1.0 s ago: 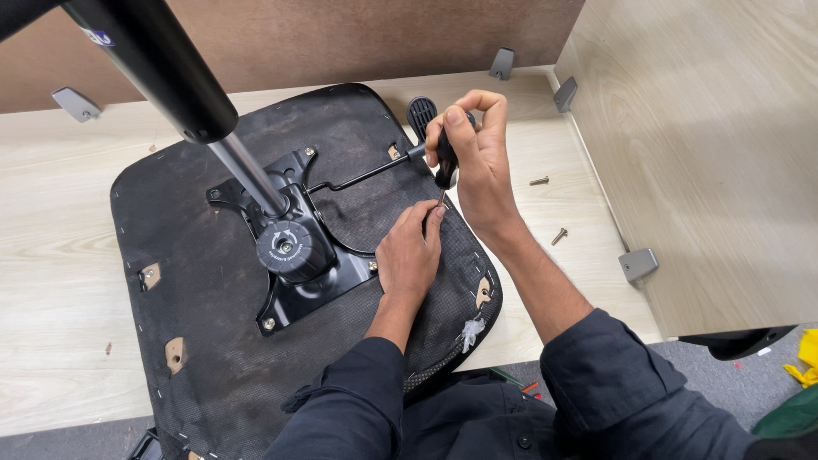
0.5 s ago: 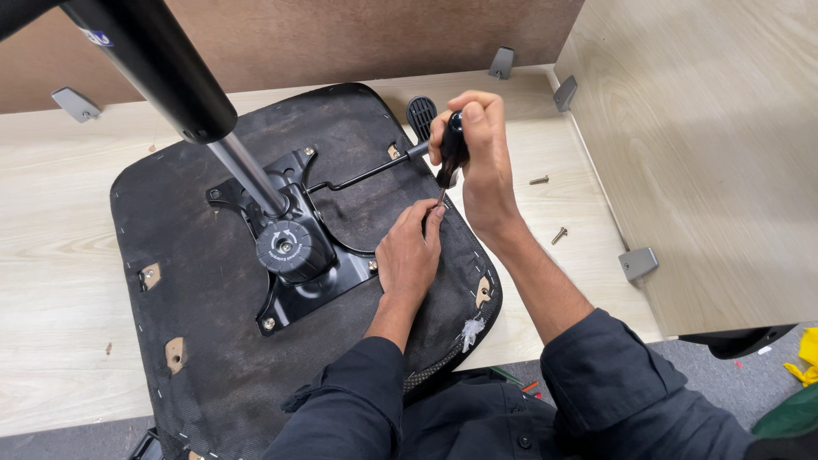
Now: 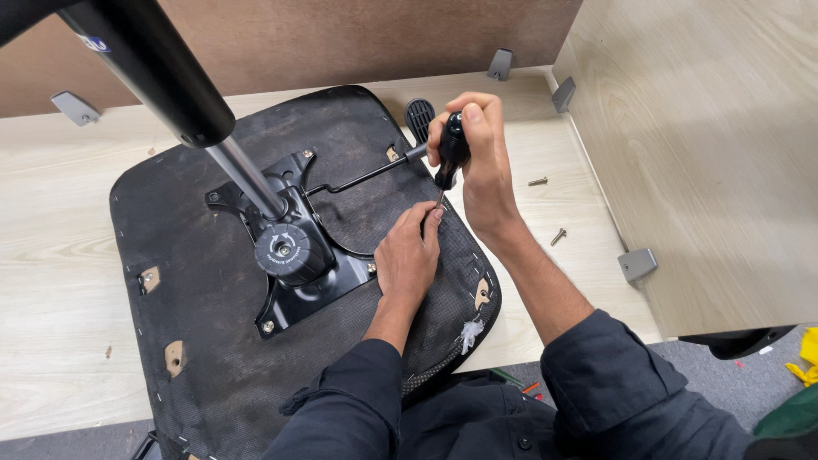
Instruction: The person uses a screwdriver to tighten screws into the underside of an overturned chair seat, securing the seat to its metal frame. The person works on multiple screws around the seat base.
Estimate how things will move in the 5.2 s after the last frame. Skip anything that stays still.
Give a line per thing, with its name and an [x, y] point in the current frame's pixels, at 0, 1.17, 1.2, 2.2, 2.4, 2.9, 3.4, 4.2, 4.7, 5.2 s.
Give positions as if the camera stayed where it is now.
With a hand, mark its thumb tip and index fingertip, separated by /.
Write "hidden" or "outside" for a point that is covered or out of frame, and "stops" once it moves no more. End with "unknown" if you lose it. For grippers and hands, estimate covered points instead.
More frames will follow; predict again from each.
right hand: [472, 111]/[451, 111] [471, 110]/[447, 114] [468, 111]/[452, 109] [471, 108]/[441, 124] [457, 111]/[450, 116] [458, 113]/[449, 110] [457, 114]/[450, 109] [473, 106]/[446, 114] [464, 106]/[452, 112] [468, 104]/[456, 110]

